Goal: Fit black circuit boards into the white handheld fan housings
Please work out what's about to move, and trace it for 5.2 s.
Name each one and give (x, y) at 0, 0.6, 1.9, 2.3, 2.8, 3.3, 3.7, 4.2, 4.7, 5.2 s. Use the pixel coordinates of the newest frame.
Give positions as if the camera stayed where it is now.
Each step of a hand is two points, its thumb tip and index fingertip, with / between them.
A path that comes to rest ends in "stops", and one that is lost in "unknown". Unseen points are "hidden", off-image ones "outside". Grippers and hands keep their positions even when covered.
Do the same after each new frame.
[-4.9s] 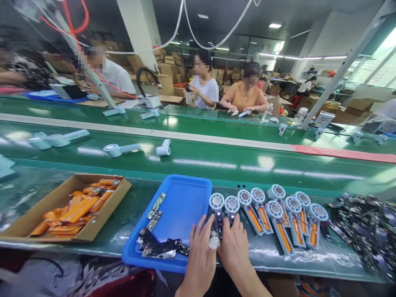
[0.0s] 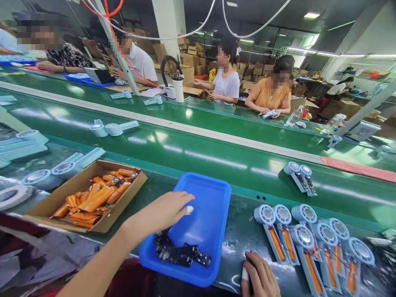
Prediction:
white fan housing with orange battery: (270, 229) (270, 229) (261, 237) (263, 246) (261, 251) (259, 252) (256, 248) (259, 254) (258, 252) (256, 255)
black circuit board: hidden hidden (238, 253) (241, 258) (237, 259) (244, 257) (243, 257) (247, 260) (246, 264) (249, 267)
left hand: (188, 208)/(192, 205) (187, 227)/(186, 228) (246, 255)/(243, 248) (254, 272)/(246, 250) (239, 263)/(243, 259) (243, 264)/(247, 269) (239, 267)/(245, 258) (240, 265)/(250, 276) (240, 270)/(248, 281) (243, 267)/(247, 283)
right hand: (249, 273)/(241, 265) (282, 266)/(274, 251) (267, 246)/(259, 244) (268, 253)/(262, 250) (263, 263)/(251, 251) (261, 260)/(253, 260) (257, 257)/(254, 267) (262, 260)/(252, 255) (257, 263)/(250, 262) (256, 265)/(248, 265)

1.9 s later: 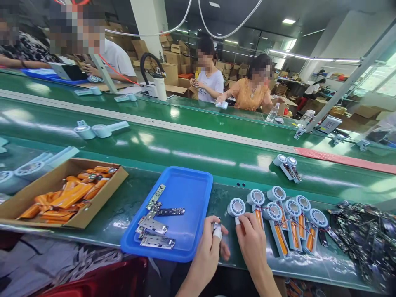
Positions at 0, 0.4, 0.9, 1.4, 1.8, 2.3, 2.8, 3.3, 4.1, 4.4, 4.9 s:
white fan housing with orange battery: (238, 214) (239, 222) (237, 225) (235, 226) (233, 224) (235, 228) stops
black circuit board: (217, 229) (219, 232) (216, 235) (224, 233) (223, 234) (225, 235) (224, 238) (226, 240) (218, 241) stops
left hand: (223, 228)/(222, 225) (228, 240)/(224, 226) (217, 237)/(222, 235) (222, 238)/(226, 242) (218, 242)/(225, 235) (219, 239)/(227, 247) (219, 243)/(226, 251) (221, 240)/(224, 252) (217, 244)/(220, 240) (223, 242)/(225, 244) (218, 242)/(219, 230)
right hand: (242, 220)/(236, 220) (243, 226)/(239, 225) (239, 235)/(229, 227) (237, 233)/(230, 234) (234, 231)/(231, 240) (238, 232)/(230, 229) (233, 236)/(228, 236) (233, 238)/(226, 239) (230, 237)/(223, 239) (230, 237)/(223, 238) (230, 234)/(224, 237)

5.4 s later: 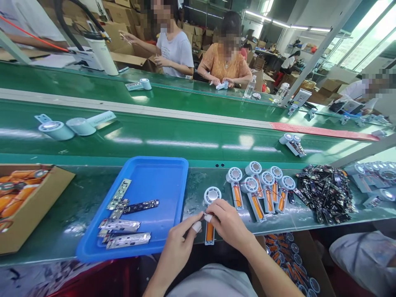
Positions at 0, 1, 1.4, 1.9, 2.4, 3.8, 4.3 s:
left hand: (198, 224)/(205, 215) (195, 225)/(204, 211) (193, 230)/(208, 218) (197, 223)/(198, 211) (197, 228)/(202, 216) (197, 228)/(209, 219) (197, 226)/(206, 218)
right hand: (208, 214)/(204, 214) (216, 220)/(207, 222) (210, 210)/(204, 210) (209, 214)/(201, 215) (209, 215)/(203, 220) (208, 217)/(204, 222) (205, 221)/(203, 220)

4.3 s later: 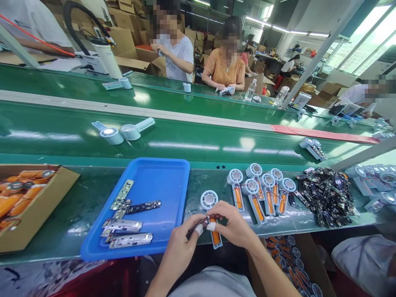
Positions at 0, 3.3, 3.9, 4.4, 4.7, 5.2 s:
white fan housing with orange battery: (212, 212) (216, 212) (211, 212) (210, 213) (208, 214) (200, 204)
black circuit board: (198, 224) (198, 228) (200, 221) (215, 237) (221, 236) (215, 205)
left hand: (199, 228)/(208, 219) (92, 204)/(108, 200) (194, 219)/(202, 217) (211, 223)/(210, 217) (210, 216)/(209, 208) (202, 208)/(197, 200)
right hand: (207, 222)/(205, 221) (212, 220)/(210, 216) (218, 225)/(213, 215) (211, 224)/(212, 230) (218, 226)/(215, 230) (219, 210)/(214, 202)

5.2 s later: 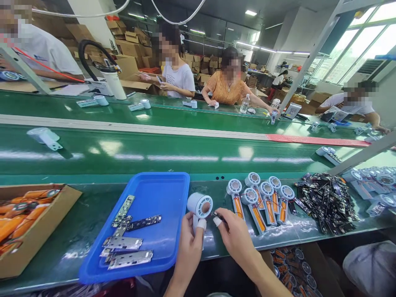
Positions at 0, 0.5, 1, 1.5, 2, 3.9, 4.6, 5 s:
white fan housing with orange battery: (200, 216) (200, 219) (201, 221) (199, 220) (201, 221) (202, 201) stops
white fan housing with orange battery: (236, 197) (236, 197) (236, 197) (236, 197) (236, 197) (236, 198) (228, 224) (222, 229)
black circuit board: (215, 217) (212, 236) (212, 227) (211, 230) (210, 228) (203, 211) stops
black circuit board: (145, 223) (145, 223) (145, 223) (145, 223) (145, 223) (134, 207) (215, 238) (205, 238)
right hand: (219, 222)/(214, 214) (204, 240)/(214, 255) (210, 226)/(210, 241) (218, 238)/(211, 222) (218, 239)/(209, 221) (239, 200)/(237, 200) (232, 220)/(226, 222) (232, 234)/(222, 231)

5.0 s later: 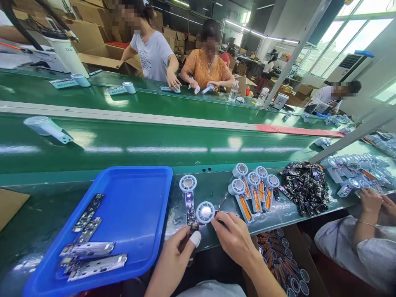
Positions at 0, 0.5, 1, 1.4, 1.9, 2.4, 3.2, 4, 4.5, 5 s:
left hand: (200, 232)/(200, 236) (198, 230)/(201, 224) (200, 231)/(201, 229) (199, 232)/(201, 224) (202, 225)/(202, 219) (194, 227)/(191, 228) (196, 232)/(200, 228) unknown
right hand: (220, 225)/(209, 223) (212, 220)/(206, 221) (213, 224)/(205, 223) (211, 225)/(201, 225) (210, 232)/(201, 220) (210, 227)/(201, 227) (206, 225)/(203, 230) (202, 229)/(202, 228) (207, 224)/(201, 225) (208, 224)/(200, 225)

